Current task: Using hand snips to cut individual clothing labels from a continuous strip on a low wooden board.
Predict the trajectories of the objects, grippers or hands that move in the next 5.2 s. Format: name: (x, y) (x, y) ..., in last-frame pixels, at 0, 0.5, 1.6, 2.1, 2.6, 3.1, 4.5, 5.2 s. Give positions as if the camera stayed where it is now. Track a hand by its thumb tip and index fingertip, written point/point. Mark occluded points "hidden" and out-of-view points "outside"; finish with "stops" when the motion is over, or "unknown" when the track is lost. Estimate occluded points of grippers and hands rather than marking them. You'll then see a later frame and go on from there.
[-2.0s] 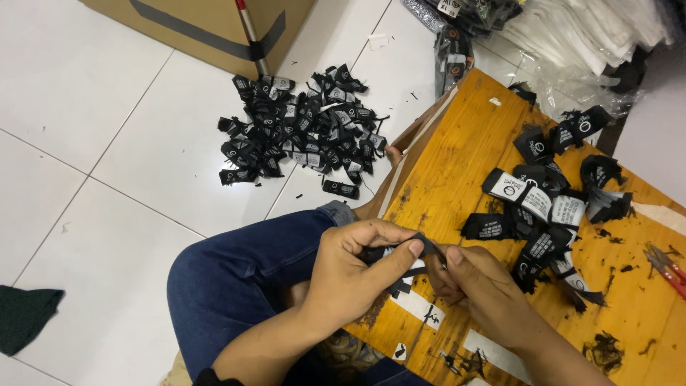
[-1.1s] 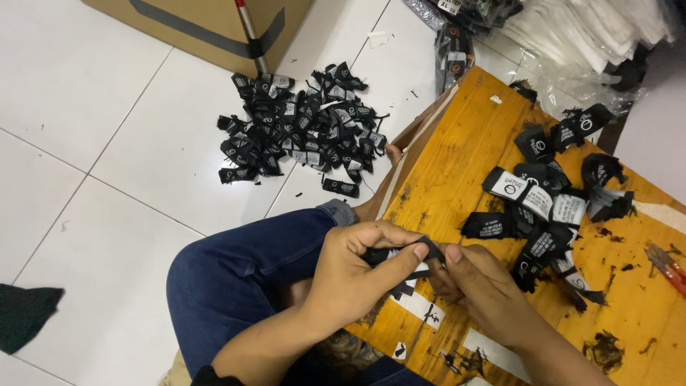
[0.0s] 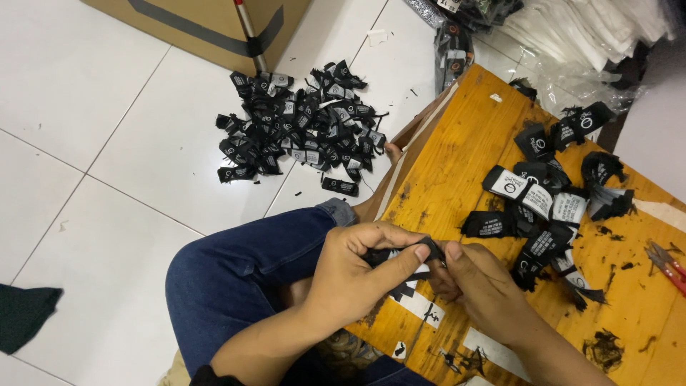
black clothing label bundle: (402, 258) (403, 259) (400, 254) (400, 256) (402, 260) (403, 259) (423, 232) (421, 219)
small dark metal hand snips: (444, 259) (444, 258) (444, 255) (444, 256) (443, 258) (444, 258) (495, 220) (472, 267)
left hand: (420, 256)/(423, 249) (423, 258)/(426, 249) (415, 251)/(417, 241) (416, 253)/(418, 246) (422, 258)/(424, 248) (424, 259)/(425, 251) (444, 257)/(439, 203) (427, 234)/(438, 187)
right hand: (454, 244)/(450, 288) (454, 243)/(453, 288) (456, 244)/(450, 290) (454, 244)/(448, 289) (454, 245)/(450, 289) (453, 243)/(452, 286) (448, 218)/(450, 214) (431, 261)/(423, 245)

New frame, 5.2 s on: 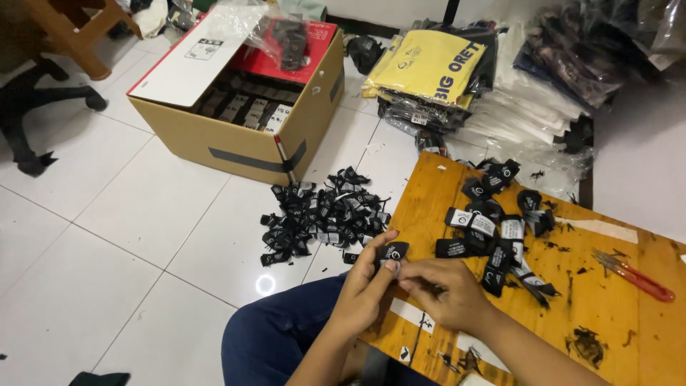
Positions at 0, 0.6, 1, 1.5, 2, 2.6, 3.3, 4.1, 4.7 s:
black clothing label bundle: (390, 256) (399, 264) (398, 266) (395, 275) (389, 275) (391, 282) (386, 275) (380, 271) (381, 271)
small dark metal hand snips: (433, 287) (454, 271) (455, 271) (453, 267) (445, 268) (447, 263) (448, 264) (421, 275) (418, 274)
left hand: (393, 264)/(398, 233) (400, 273)/(403, 242) (404, 271)/(402, 255) (407, 275)/(413, 271) (399, 275)/(405, 269) (408, 281)/(409, 280) (402, 274)/(405, 274) (395, 272)/(398, 262) (396, 273)/(397, 265)
right hand: (405, 288)/(394, 274) (418, 269)/(423, 260) (418, 269)/(421, 257) (423, 272)/(419, 267) (417, 276)/(409, 265) (424, 268)/(417, 266) (419, 274)/(417, 268) (423, 262)/(415, 291) (418, 262)/(418, 293)

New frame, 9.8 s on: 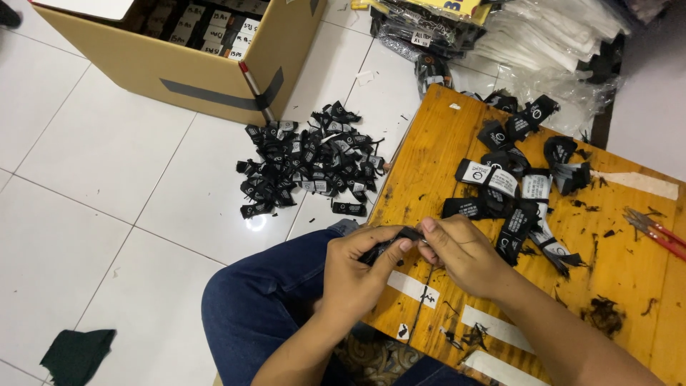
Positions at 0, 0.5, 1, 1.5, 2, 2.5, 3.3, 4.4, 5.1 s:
black clothing label bundle: (388, 244) (389, 243) (389, 242) (396, 233) (394, 239) (398, 242) (383, 239) (382, 241) (385, 247)
small dark metal hand snips: (428, 241) (429, 240) (428, 237) (459, 253) (466, 235) (466, 237) (452, 233) (426, 237) (423, 236)
left hand: (408, 246)/(409, 234) (409, 245)/(409, 233) (411, 245)/(409, 232) (395, 232)/(403, 209) (405, 244)/(383, 190) (394, 232)/(401, 228) (396, 240)/(397, 229) (398, 241)/(399, 229) (407, 247)/(404, 239)
right hand: (426, 224)/(428, 262) (427, 224)/(429, 263) (428, 218)/(430, 259) (415, 250)/(414, 246) (420, 239)/(424, 217) (421, 244)/(425, 233) (468, 211)/(420, 225) (427, 221)/(428, 260) (428, 221)/(428, 261)

